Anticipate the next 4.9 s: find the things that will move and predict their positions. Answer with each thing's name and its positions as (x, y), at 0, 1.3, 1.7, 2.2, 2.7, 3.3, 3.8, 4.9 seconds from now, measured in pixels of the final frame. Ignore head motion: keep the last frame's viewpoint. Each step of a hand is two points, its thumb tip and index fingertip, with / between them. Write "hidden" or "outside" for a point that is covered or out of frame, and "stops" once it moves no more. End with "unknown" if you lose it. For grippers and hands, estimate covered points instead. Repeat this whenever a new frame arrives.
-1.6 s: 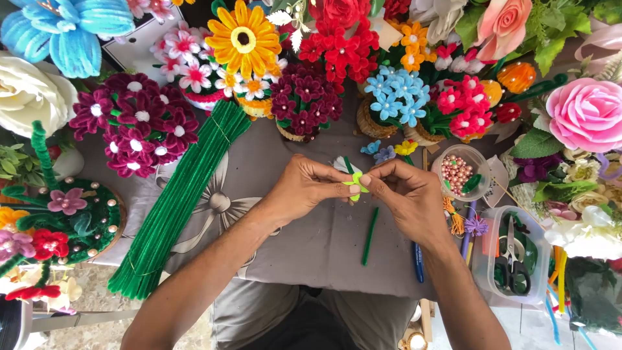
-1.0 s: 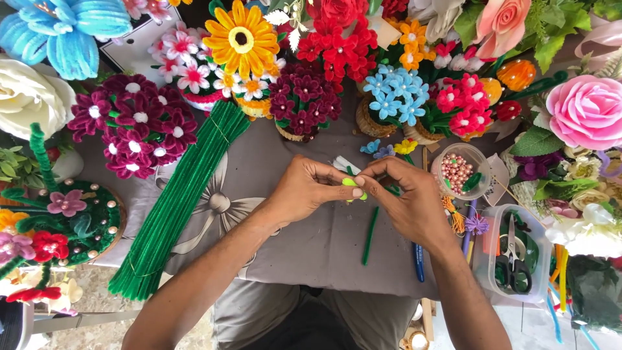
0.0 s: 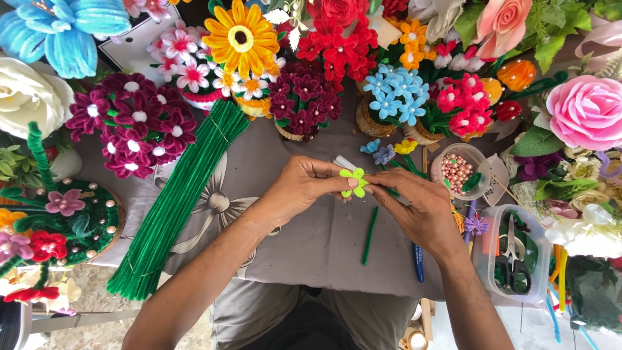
right hand: (371, 185)/(363, 176) (367, 186)/(365, 188) (362, 188)/(362, 191) (361, 188)/(358, 195) (364, 183)/(361, 186) (364, 190)/(363, 185) (365, 188)/(364, 190) (366, 184)/(365, 176)

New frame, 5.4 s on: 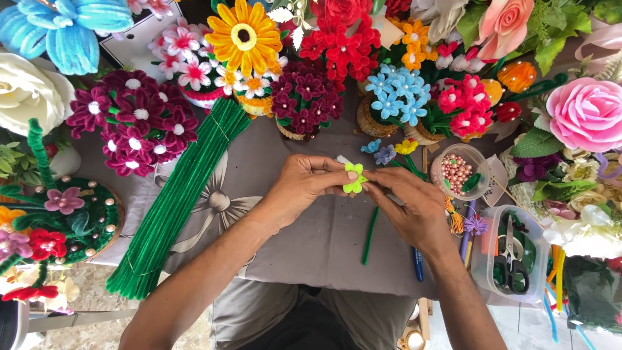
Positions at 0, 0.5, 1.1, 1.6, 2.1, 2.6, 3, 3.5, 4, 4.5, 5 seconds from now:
left hand: (356, 177)/(356, 170) (355, 180)/(355, 171) (359, 185)/(359, 174) (354, 192)/(356, 177) (357, 192)/(354, 179) (356, 180)/(355, 166) (357, 182)/(359, 173) (357, 182)/(358, 174) (360, 185)/(361, 172) (359, 190)/(360, 176) (362, 190)/(365, 177)
right hand: (366, 184)/(363, 172) (365, 182)/(359, 176) (372, 180)/(369, 171) (369, 186)/(368, 188) (365, 187)/(362, 190) (371, 176)/(366, 173) (367, 186)/(365, 174) (367, 180)/(362, 176) (369, 178)/(365, 170) (370, 184)/(367, 189) (370, 185)/(367, 185)

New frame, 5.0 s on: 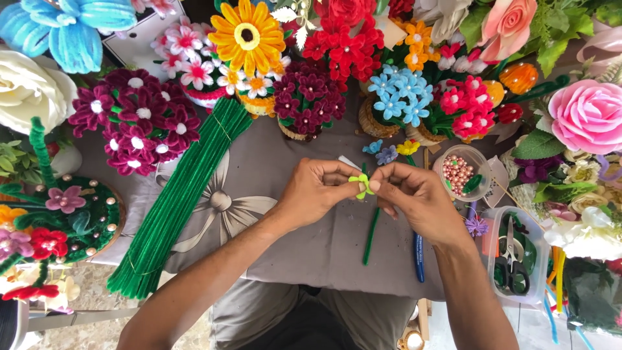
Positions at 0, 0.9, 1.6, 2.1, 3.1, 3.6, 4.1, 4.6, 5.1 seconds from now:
right hand: (373, 185)/(369, 185) (376, 191)/(372, 187) (373, 194)/(372, 200) (370, 187)/(369, 172) (374, 191)/(367, 188) (374, 189)/(368, 183) (374, 192)/(372, 193) (373, 184)/(370, 181) (369, 178)/(369, 176)

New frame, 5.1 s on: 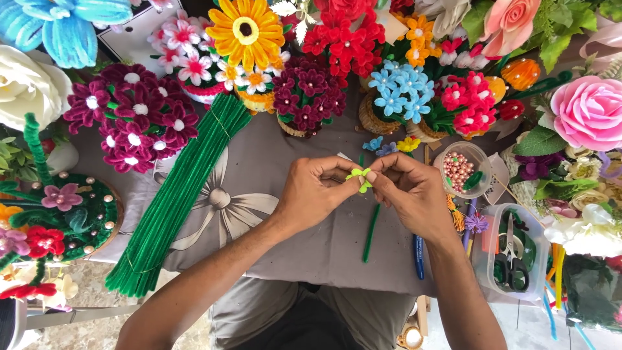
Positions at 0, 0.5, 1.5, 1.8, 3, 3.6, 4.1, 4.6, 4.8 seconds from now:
left hand: (365, 181)/(364, 172) (359, 182)/(361, 178) (362, 179)/(362, 185) (362, 179)/(363, 187) (373, 202)/(374, 172) (373, 198)/(374, 174) (370, 186)/(368, 173) (367, 184)/(369, 171) (364, 183)/(366, 170)
right hand: (369, 176)/(369, 173) (366, 178)/(367, 179) (368, 179)/(368, 181) (369, 180)/(368, 181) (366, 188)/(356, 183) (365, 190)/(357, 184) (364, 185)/(358, 187) (369, 184)/(362, 171) (378, 181)/(374, 168)

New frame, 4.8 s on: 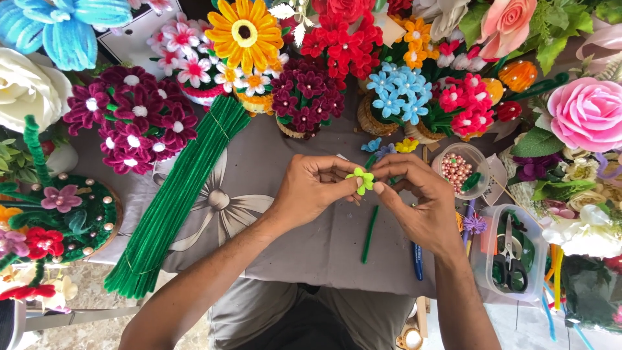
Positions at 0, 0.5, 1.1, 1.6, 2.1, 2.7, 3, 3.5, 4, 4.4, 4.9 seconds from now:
lime-green pipe-cleaner flower: (362, 180) (358, 183) (356, 174) (362, 157) (354, 161) (408, 150) stops
white pipe-cleaner bud on green stem: (342, 157) (342, 157) (342, 157) hidden hidden (351, 167) (355, 172) (357, 165) (369, 165) (370, 170) (373, 178)
left hand: (363, 184)/(365, 171) (363, 191)/(363, 176) (352, 173)/(362, 170) (345, 166)/(358, 158) (361, 176)/(359, 167) (345, 176)/(353, 165) (344, 172)/(349, 170) (360, 166)/(350, 168) (368, 180)/(368, 167) (368, 181)/(368, 173) (366, 192)/(367, 182)
right hand: (377, 182)/(373, 169) (368, 181)/(367, 182) (370, 179)/(368, 173) (377, 177)/(375, 172) (358, 191)/(355, 189) (419, 177)/(420, 170) (395, 184)/(396, 179) (371, 184)/(373, 185) (360, 195)/(360, 197) (375, 185)/(378, 161) (377, 170)/(374, 168)

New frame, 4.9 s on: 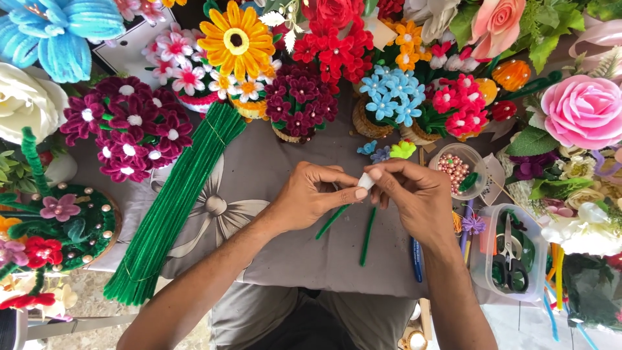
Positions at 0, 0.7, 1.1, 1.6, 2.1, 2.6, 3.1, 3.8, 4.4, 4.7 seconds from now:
white pipe-cleaner bud on green stem: (366, 181) (361, 176) (364, 181) (371, 180) (368, 183) (363, 198) (367, 195) (370, 192) (407, 199) (412, 199)
blue-handled cutting pliers: (418, 259) (418, 259) (418, 259) (418, 259) (418, 259) (418, 259) (418, 259) (447, 240) (481, 222) (483, 219)
left hand: (361, 195)/(363, 185) (360, 185)/(365, 175) (364, 192)/(366, 178) (366, 195)/(368, 185) (365, 191)/(369, 186) (365, 196)/(369, 201) (362, 200)/(371, 204) (365, 196)/(369, 198) (402, 202)/(408, 200) (408, 203)/(413, 199)
right hand: (372, 172)/(369, 170) (404, 176)/(399, 170) (392, 186)/(393, 173) (380, 182)/(380, 175) (372, 193)/(370, 176) (371, 201)/(371, 196) (406, 237)/(423, 214) (424, 261)/(436, 243) (428, 252)/(417, 225) (430, 251)/(419, 228)

